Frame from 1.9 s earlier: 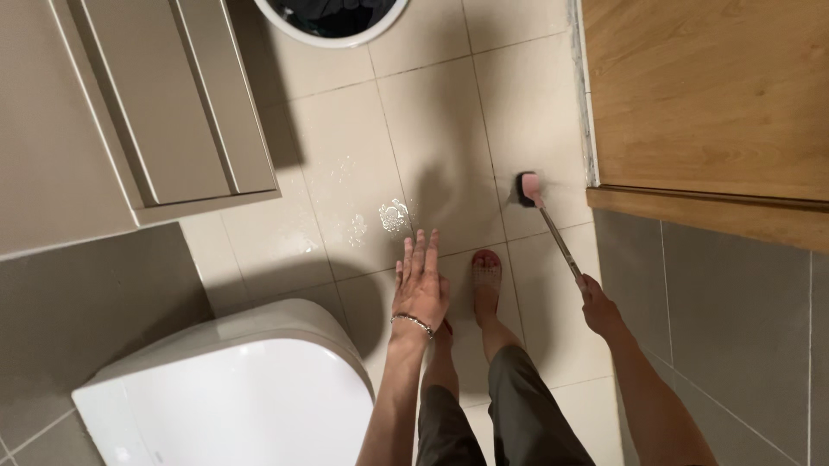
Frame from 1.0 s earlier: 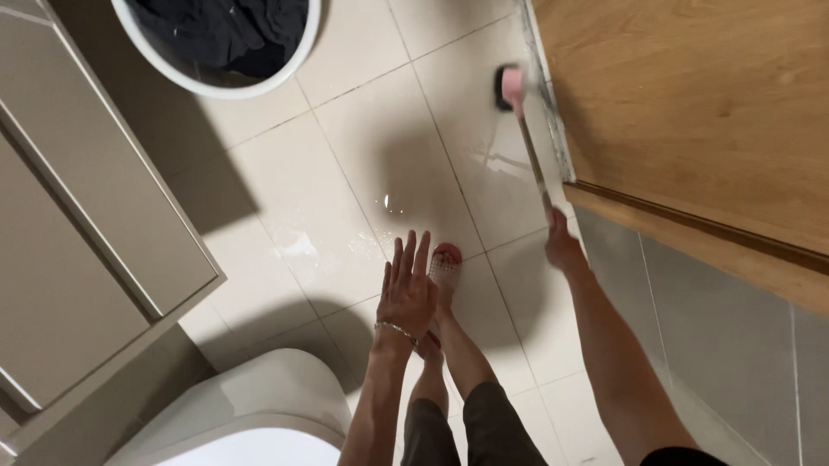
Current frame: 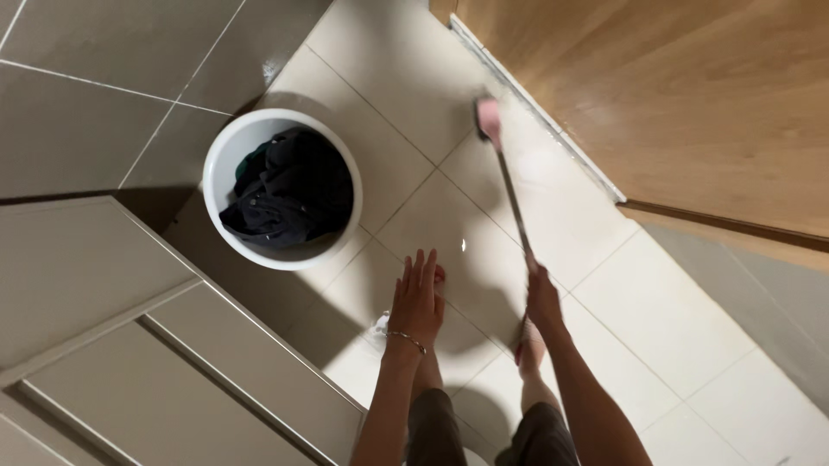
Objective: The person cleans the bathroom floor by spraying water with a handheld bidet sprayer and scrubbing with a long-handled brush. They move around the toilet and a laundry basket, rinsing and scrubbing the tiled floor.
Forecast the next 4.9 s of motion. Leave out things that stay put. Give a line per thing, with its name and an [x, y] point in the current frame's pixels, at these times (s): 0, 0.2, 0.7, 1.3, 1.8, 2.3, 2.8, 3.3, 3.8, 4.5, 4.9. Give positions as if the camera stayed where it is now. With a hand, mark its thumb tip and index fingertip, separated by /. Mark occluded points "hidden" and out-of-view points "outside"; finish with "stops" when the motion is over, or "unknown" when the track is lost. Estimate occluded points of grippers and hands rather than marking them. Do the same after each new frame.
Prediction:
long-handled pink scrub brush: [510, 194] [442, 111] [442, 125] [575, 305] [528, 270] [646, 364] [596, 340] [617, 355] [614, 393] outside [631, 460]
left hand: [434, 292]/[431, 252] [412, 280]/[407, 239] [397, 275]/[393, 233] [435, 306]/[442, 262] [478, 336]/[496, 297] [532, 368]/[559, 336] [568, 403]/[602, 378] [585, 405]/[617, 382] [602, 410]/[637, 390] [623, 437]/[659, 420] outside
right hand: [535, 274]/[534, 271] [464, 180]/[469, 182] [466, 200]/[466, 174] [567, 372]/[579, 349] [525, 342]/[531, 336] [622, 418]/[636, 410] [568, 411]/[565, 404] [597, 415]/[597, 412] outside outside outside

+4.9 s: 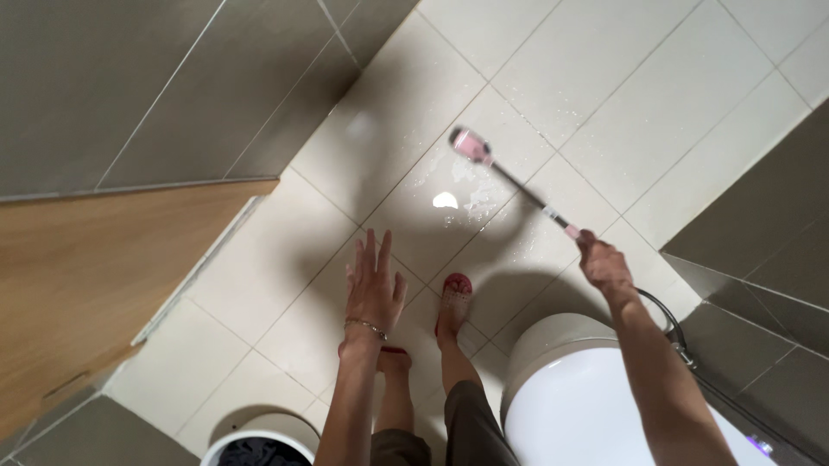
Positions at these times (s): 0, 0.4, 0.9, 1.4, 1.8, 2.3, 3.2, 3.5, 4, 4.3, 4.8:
long-handled pink scrub brush: [521, 188] [611, 152] [423, 177] [497, 149] [433, 231] [498, 246] [542, 223] [587, 222] [592, 260] [647, 275] [647, 272]
left hand: [398, 274]/[385, 231] [432, 255]/[418, 209] [393, 259]/[376, 213] [338, 254]/[327, 209] [307, 245]/[301, 194] [327, 248]/[329, 199] [375, 234]/[384, 186] [433, 253]/[451, 205] [534, 283]/[517, 303] [606, 323]/[595, 335] [589, 302]/[569, 294]
right hand: [581, 240]/[584, 239] [617, 201]/[621, 213] [485, 232]/[484, 230] [506, 203]/[512, 211] [487, 285]/[489, 271] [551, 280]/[553, 275] [559, 282]/[565, 278] [560, 281]/[558, 283] [559, 334]/[538, 328] [580, 355]/[556, 344] outside

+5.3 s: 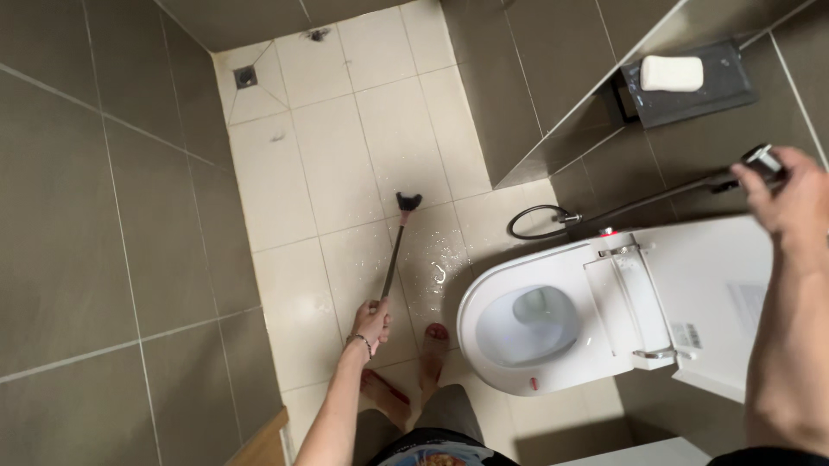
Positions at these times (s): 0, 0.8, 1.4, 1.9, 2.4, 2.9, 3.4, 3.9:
long-handled pink scrub brush: [394, 259] [306, 279] [294, 271] [286, 268] [287, 273] [277, 293] [282, 282] [283, 285]
black handheld bidet sprayer: [751, 168] [408, 223] [368, 254] [373, 247] [372, 262] [367, 277] [382, 253] [385, 246]
left hand: [388, 299]/[385, 309] [317, 340]/[320, 342] [295, 333]/[292, 333] [285, 331]/[283, 332] [287, 337]/[286, 337] [286, 355]/[287, 359] [281, 364]/[292, 366] [271, 373]/[287, 375]
right hand: [737, 175]/[764, 169] [388, 231]/[401, 236] [353, 266]/[369, 268] [358, 257]/[372, 261] [360, 273]/[374, 277] [355, 290]/[368, 292] [369, 266]/[385, 273] [371, 260]/[387, 267]

